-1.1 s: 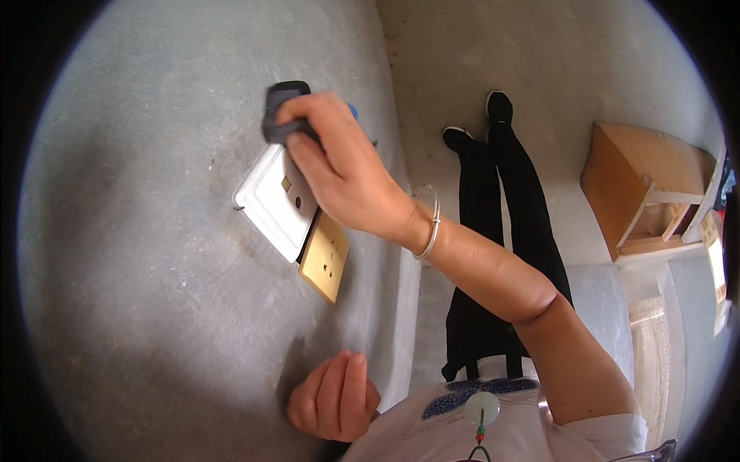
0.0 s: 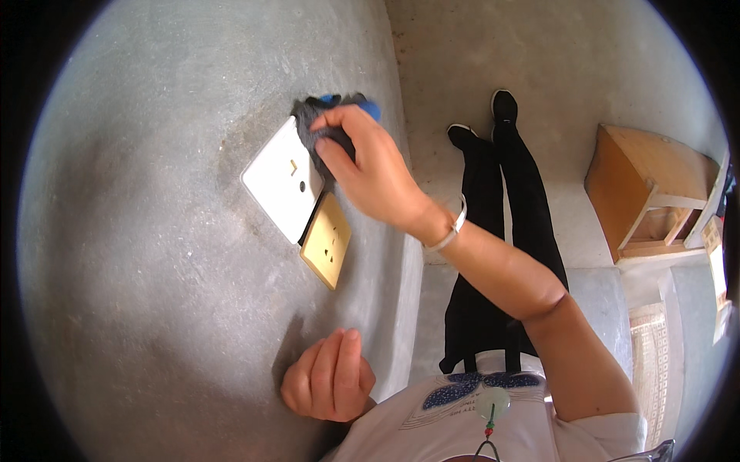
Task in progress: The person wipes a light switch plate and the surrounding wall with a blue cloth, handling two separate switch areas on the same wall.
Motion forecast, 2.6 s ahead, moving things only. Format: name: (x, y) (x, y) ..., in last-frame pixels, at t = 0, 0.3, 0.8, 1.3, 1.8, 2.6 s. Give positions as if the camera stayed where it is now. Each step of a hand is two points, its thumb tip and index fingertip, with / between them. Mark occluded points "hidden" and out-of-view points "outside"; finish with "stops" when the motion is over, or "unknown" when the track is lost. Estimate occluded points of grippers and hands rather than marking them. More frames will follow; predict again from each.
blue and dark gray cloth: (328, 127) (334, 184) (258, 162) (392, 206) (357, 168) (375, 291)
left hand: (339, 343)/(347, 328) (338, 339)/(352, 325) (345, 338)/(360, 326) (368, 344)/(381, 335) (384, 329)/(396, 319) (380, 424)/(396, 432)
right hand: (323, 143)/(319, 129) (330, 218)/(331, 195) (262, 186)/(247, 165) (400, 214)/(391, 193) (355, 202)/(339, 186) (375, 298)/(355, 265)

